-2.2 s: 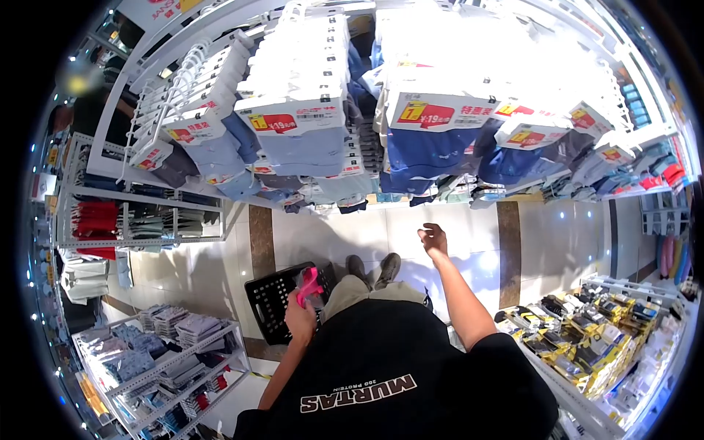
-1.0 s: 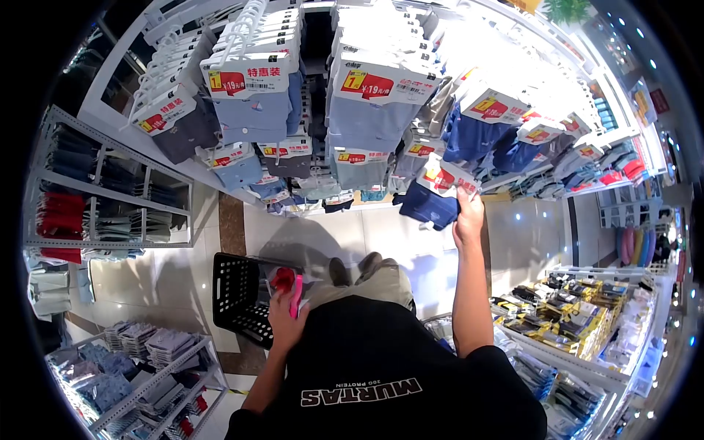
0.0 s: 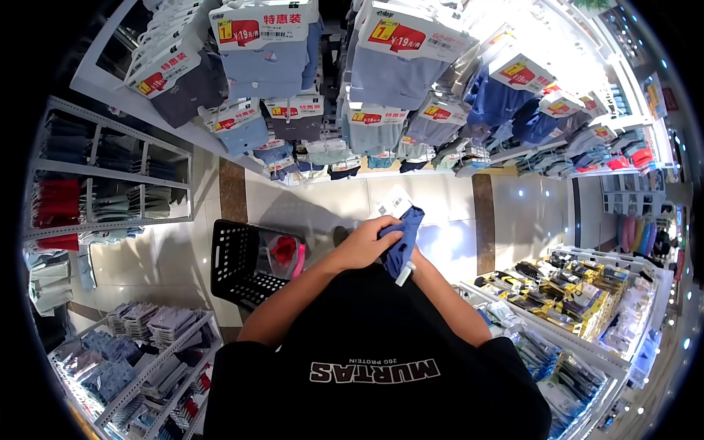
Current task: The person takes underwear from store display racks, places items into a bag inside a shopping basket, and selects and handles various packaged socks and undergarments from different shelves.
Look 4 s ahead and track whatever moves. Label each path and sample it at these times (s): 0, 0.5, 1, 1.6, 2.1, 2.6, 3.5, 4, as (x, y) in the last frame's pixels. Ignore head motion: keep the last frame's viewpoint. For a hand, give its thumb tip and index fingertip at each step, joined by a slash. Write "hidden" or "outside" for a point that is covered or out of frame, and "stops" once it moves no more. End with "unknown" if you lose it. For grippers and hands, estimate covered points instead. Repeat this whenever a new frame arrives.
black shopping basket with pink handle: (255, 264) (255, 264) (255, 264) (253, 274) (254, 265) (244, 270) (241, 284) (241, 284)
navy underwear pack: (399, 229) (434, 177) (435, 134) (439, 128) stops
pale gray-green underwear pack: (375, 128) (375, 128) (375, 128) (375, 128) (375, 128) (360, 128) (365, 220) (295, 207)
left hand: (401, 233)/(401, 231) (370, 227)/(367, 220) (340, 239)/(336, 234) (305, 275)/(294, 269) (302, 279)/(292, 279) (294, 280)/(280, 282) (371, 232)/(368, 226) (284, 225)/(287, 212)
right hand: (387, 216)/(376, 217) (456, 170)/(452, 164) (457, 128)/(449, 125) (382, 145)/(393, 134) (385, 132)/(401, 120) (380, 130)/(382, 121) (368, 185)/(354, 195) (332, 217)/(315, 212)

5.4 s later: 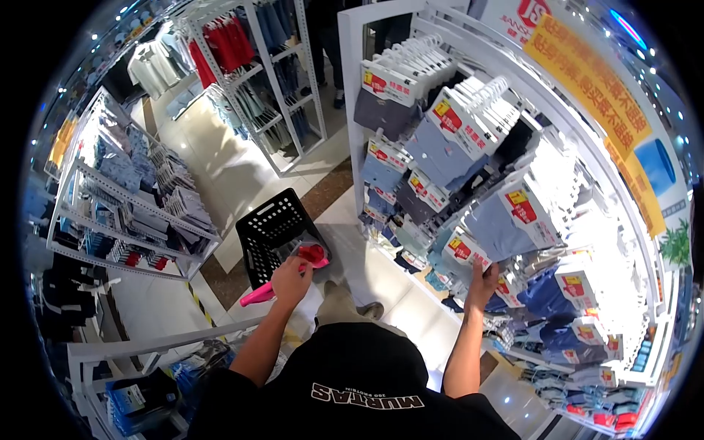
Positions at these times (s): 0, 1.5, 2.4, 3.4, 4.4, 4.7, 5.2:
black shopping basket with pink handle: (282, 242) (255, 210) (256, 212) (256, 212) (256, 212) (259, 206) (251, 208)
dark gray underwear pack: (420, 197) (416, 192) (369, 219) (305, 206) (386, 218) (406, 200) (395, 179)
left hand: (310, 266)/(305, 266) (280, 214)/(278, 212) (314, 204)/(320, 195) (298, 197)/(301, 202) (306, 209)/(310, 212) (269, 198)/(271, 198) (274, 211)/(272, 206)
right hand: (478, 260)/(483, 254) (423, 212)/(454, 203) (393, 225)/(398, 220) (323, 203)/(320, 208) (407, 228)/(411, 225) (424, 207)/(429, 205) (377, 222)/(384, 222)

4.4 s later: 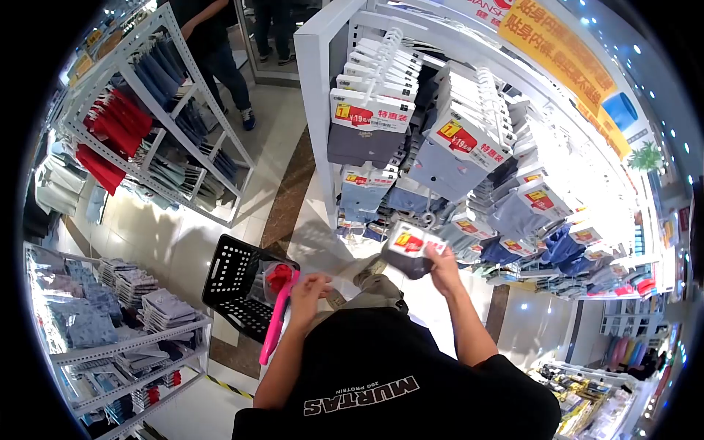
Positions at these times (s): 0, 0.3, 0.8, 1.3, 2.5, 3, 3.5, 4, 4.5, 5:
dark gray underwear pack: (411, 250) (424, 224) (411, 205) stops
light blue underwear pack: (363, 189) (363, 189) (363, 189) (355, 188) (343, 276) (334, 273) (325, 280) (354, 256) (368, 201) (360, 188)
left hand: (322, 278)/(324, 276) (275, 287)/(275, 285) (286, 296)/(279, 290) (287, 295)/(279, 290) (331, 269)/(337, 271) (308, 265)/(321, 265) (324, 271)/(329, 268) (341, 285)/(340, 274) (282, 292)/(276, 287) (289, 295)/(281, 289)
right hand: (429, 246)/(426, 239) (435, 219)/(436, 213) (384, 245)/(387, 240) (368, 201)/(377, 193) (354, 264)/(358, 242) (343, 256)/(336, 262) (337, 295)/(328, 282) (372, 233)/(366, 226) (384, 191)/(389, 185) (367, 268)/(368, 267)

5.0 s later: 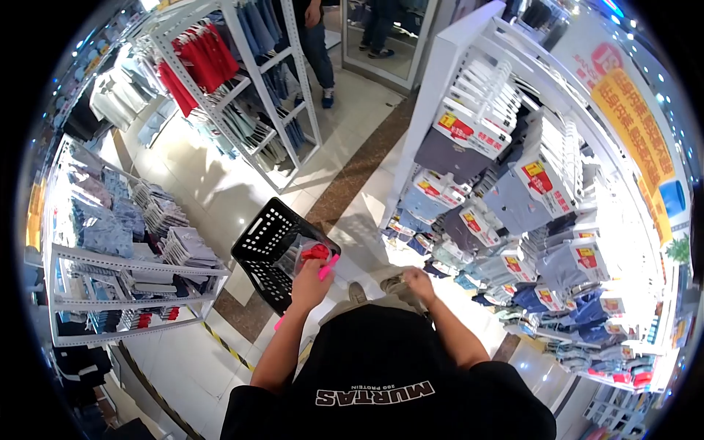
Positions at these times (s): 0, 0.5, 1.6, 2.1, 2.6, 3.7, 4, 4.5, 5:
black shopping basket with pink handle: (282, 253) (278, 255) (286, 258) (286, 257) (311, 262) (362, 302) (363, 305) (375, 312) (375, 312)
lavender-gray underwear pack: (572, 264) (572, 264) (572, 264) (572, 264) (572, 264) (576, 263) (574, 267) (562, 328) (512, 344)
left hand: (331, 273)/(325, 265) (331, 274)/(322, 265) (353, 269)/(343, 260) (354, 269)/(345, 258) (366, 276)/(356, 261) (415, 309)/(406, 299) (420, 312)/(410, 303) (493, 332)/(492, 313) (521, 354)/(523, 349)
right hand: (406, 274)/(407, 273) (408, 288)/(410, 288) (410, 288)/(412, 287) (410, 294)/(412, 295) (419, 309)/(421, 309) (586, 290)/(595, 282) (585, 288)/(588, 280) (595, 326)/(589, 312) (526, 338)/(534, 325)

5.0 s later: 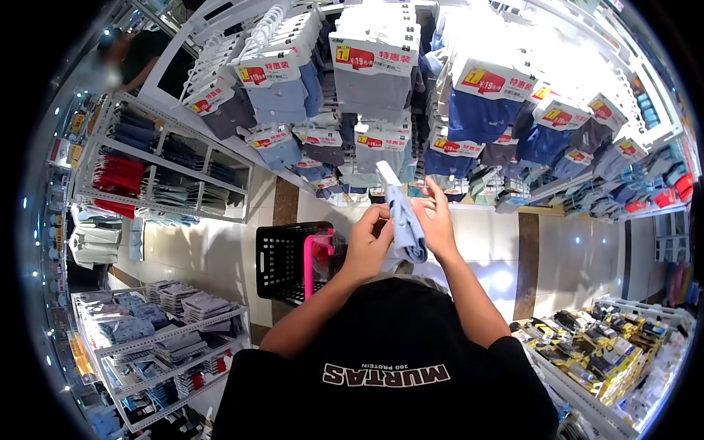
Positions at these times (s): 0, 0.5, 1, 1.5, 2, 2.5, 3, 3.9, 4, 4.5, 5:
lavender-gray underwear pack: (403, 218) (400, 239) (403, 241) (397, 230) (397, 182) (362, 86) (372, 88) stops
dark blue underwear pack: (487, 101) (487, 101) (487, 101) (487, 101) (487, 101) (487, 101) (487, 101) (487, 122) (450, 163) (411, 222) (419, 227)
left hand: (394, 222)/(396, 216) (375, 226)/(378, 231) (403, 239)/(396, 221) (377, 232)/(381, 215) (347, 235)/(347, 225) (317, 241)/(308, 237) (317, 242)/(309, 236) (334, 238)/(323, 224) (358, 231)/(359, 216) (403, 225)/(398, 232) (397, 244)/(399, 239)
right hand: (414, 201)/(428, 182) (418, 222)/(411, 225) (409, 222)/(402, 218) (437, 205)/(426, 204) (410, 172)/(415, 165) (377, 59)/(381, 52) (481, 128)/(478, 123) (541, 126)/(526, 104) (501, 145)/(491, 123) (414, 245)/(421, 229) (450, 208)/(432, 209)

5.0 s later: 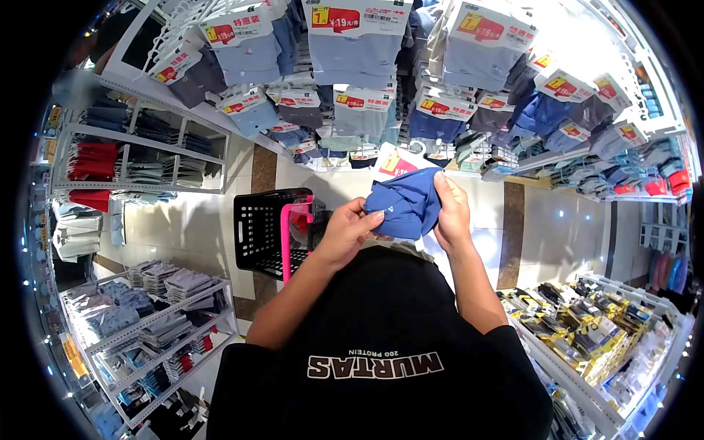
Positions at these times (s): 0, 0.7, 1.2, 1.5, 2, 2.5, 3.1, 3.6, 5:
black shopping basket with pink handle: (276, 232) (274, 237) (272, 236) (275, 233) (275, 235) (276, 236) (276, 236) (293, 235) (408, 201)
dark blue underwear pack: (404, 194) (503, 81) (477, 55) stops
blue underwear pack with small logo: (551, 102) (551, 102) (551, 102) (551, 100) (552, 102) (429, 183) (403, 204) (556, 104) (444, 74)
left hand: (380, 212)/(382, 206) (297, 207)/(289, 199) (297, 214)/(286, 202) (298, 214)/(287, 202) (299, 210)/(288, 200) (413, 224)/(420, 202) (391, 216)/(398, 210) (294, 210)/(278, 194) (407, 192)/(404, 189)
right hand: (439, 174)/(419, 174) (537, 98)/(537, 80) (502, 79)/(509, 64) (573, 103)/(589, 105) (584, 108)/(582, 99) (464, 167)/(459, 153) (418, 204)/(416, 202) (597, 119)/(603, 110) (478, 267)/(478, 269)

